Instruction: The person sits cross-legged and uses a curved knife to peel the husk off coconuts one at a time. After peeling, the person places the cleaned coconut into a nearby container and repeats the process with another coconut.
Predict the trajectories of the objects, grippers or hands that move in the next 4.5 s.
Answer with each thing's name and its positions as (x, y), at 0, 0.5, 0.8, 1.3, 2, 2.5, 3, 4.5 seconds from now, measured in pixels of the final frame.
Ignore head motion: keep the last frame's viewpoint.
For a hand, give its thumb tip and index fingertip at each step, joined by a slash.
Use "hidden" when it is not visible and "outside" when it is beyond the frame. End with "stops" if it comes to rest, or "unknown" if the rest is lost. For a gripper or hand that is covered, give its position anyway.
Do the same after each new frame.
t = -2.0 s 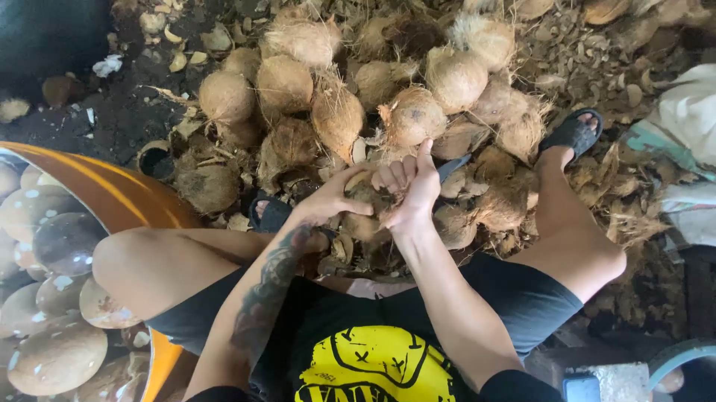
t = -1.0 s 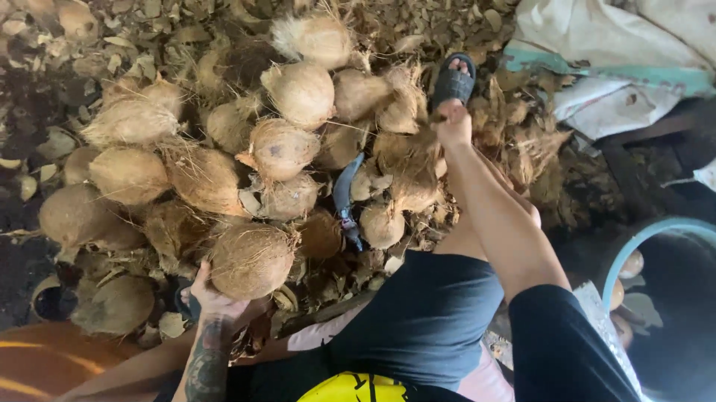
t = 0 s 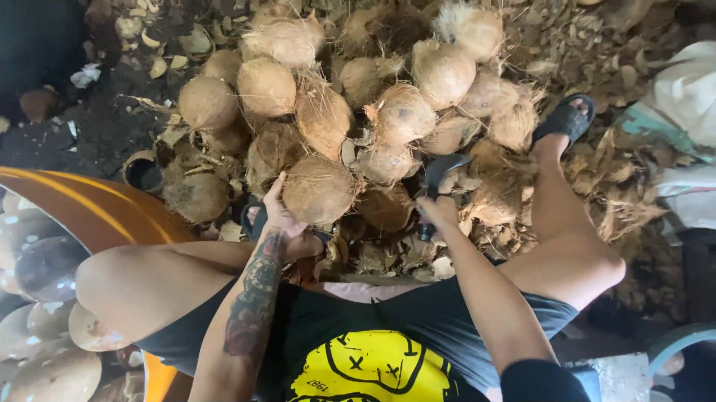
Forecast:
curved knife: (433, 184) (484, 228) (366, 245) (364, 242) (399, 237) (383, 240) (371, 238) (364, 238)
left hand: (285, 166)/(309, 168) (294, 179)/(316, 179) (289, 174)/(307, 170) (288, 177)/(307, 173) (280, 176)/(309, 173) (281, 177)/(309, 175) (280, 173)/(309, 171) (284, 181)/(311, 175)
right hand: (414, 204)/(424, 211) (407, 258)/(412, 258) (374, 275)/(376, 286) (377, 277)/(379, 287) (390, 273)/(388, 284) (388, 269)/(391, 282) (381, 274)/(385, 282) (371, 267)/(377, 277)

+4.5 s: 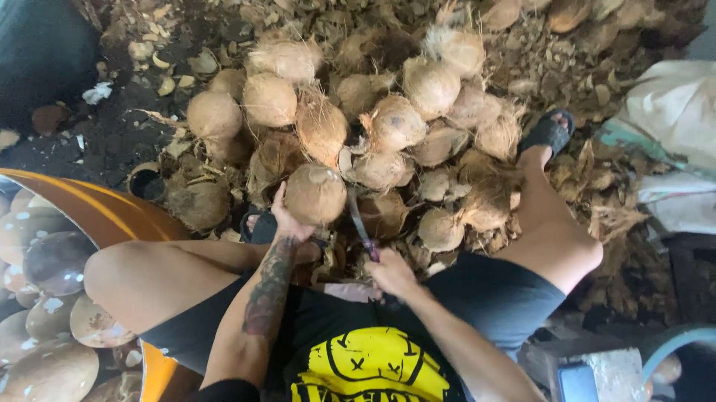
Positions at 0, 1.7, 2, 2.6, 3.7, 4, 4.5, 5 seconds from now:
curved knife: (361, 228) (362, 237) (424, 226) (440, 258) (468, 273) (380, 225) (376, 233) (359, 225)
left hand: (285, 184)/(310, 179) (280, 175)/(305, 173) (281, 178)/(302, 175) (285, 181)/(310, 180) (288, 180)/(309, 180) (264, 170)/(299, 162) (280, 182)/(306, 178) (283, 180)/(304, 176)
right hand: (368, 265)/(374, 275) (365, 269)/(371, 274) (369, 262)/(367, 268) (380, 259)/(377, 255) (374, 262)/(372, 267) (374, 262)/(377, 281) (367, 261)/(372, 265) (366, 264)/(373, 276)

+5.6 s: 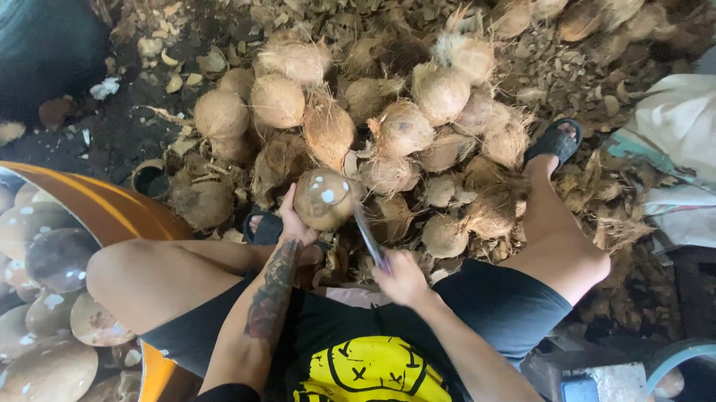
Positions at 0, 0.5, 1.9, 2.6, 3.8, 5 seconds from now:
curved knife: (367, 232) (401, 231) (385, 223) (439, 271) (407, 212) (368, 243)

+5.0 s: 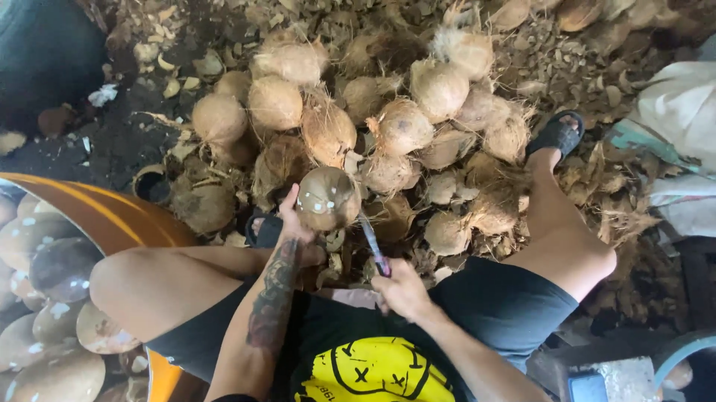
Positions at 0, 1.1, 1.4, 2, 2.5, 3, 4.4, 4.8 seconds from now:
curved knife: (371, 240) (390, 227) (485, 279) (422, 212) (394, 212) (361, 227) (379, 224) (414, 234)
left hand: (295, 181)/(321, 186) (297, 180)/(330, 181) (310, 184)/(327, 186) (297, 181)/(322, 181) (286, 174)/(323, 172) (299, 177)/(323, 178) (296, 175)/(322, 177) (301, 181)/(319, 187)
right hand: (374, 282)/(382, 290) (389, 263)/(394, 271) (389, 263)/(388, 274) (372, 280)/(373, 290) (389, 260)/(393, 272) (372, 280)/(379, 287) (383, 263)/(386, 271) (372, 263)/(378, 268)

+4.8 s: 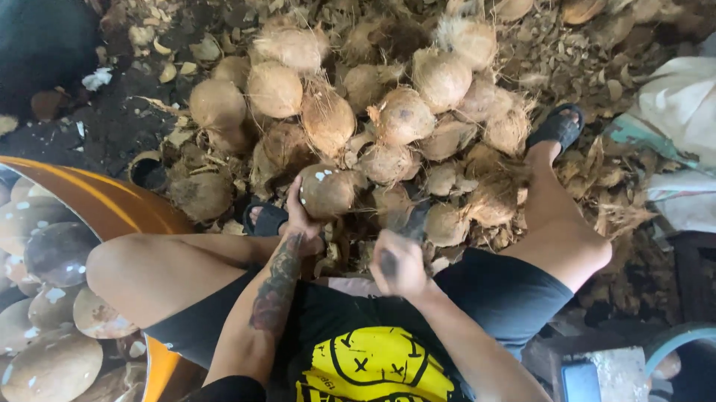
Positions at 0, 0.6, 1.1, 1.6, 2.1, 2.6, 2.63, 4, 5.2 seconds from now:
curved knife: (412, 229) (398, 197) (383, 210) (375, 215) (365, 225) (471, 273) (415, 231) (375, 225) (372, 234)
left hand: (298, 176)/(316, 181) (292, 169)/(320, 171) (284, 160)/(322, 162) (289, 167)/(317, 169) (288, 175)/(307, 173) (296, 177)/(313, 177) (296, 177)/(313, 178) (299, 167)/(317, 171) (292, 169)/(315, 173)
right hand: (370, 258)/(375, 263) (364, 261)/(367, 269) (391, 258)/(396, 268) (380, 263)/(385, 275) (379, 263)/(381, 270) (380, 257)/(387, 268) (377, 259)/(384, 267) stops

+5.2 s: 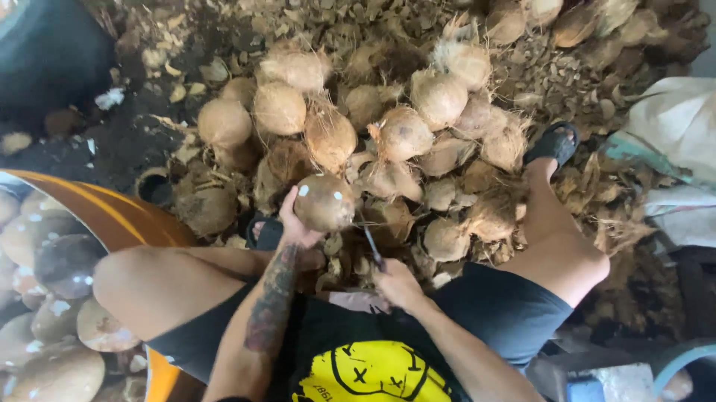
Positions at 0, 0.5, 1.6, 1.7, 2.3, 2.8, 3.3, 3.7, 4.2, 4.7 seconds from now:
coconut: (324, 202) (322, 200) (315, 203) (317, 200) (315, 202) (320, 198) (319, 189) (314, 191) (326, 193) (329, 199)
curved knife: (371, 243) (356, 229) (377, 230) (412, 211) (409, 214) (363, 235) (390, 225) (364, 228) (333, 236) (343, 222)
left hand: (294, 179)/(316, 184) (296, 185)/(320, 188) (282, 185)/(311, 182) (289, 183)/(314, 183) (283, 183)/(308, 181) (288, 187)/(305, 184) (287, 173)/(306, 172) (282, 173)/(305, 173) (302, 171)/(318, 178) (312, 177)/(322, 183)
right hand: (377, 269)/(380, 274) (373, 262)/(375, 268) (376, 271)/(378, 280) (382, 265)/(380, 275) (387, 266)/(390, 274) (367, 278)/(372, 283) (368, 253)/(365, 236) (363, 265)/(367, 256) (366, 264)/(364, 252) (363, 257)/(366, 251)

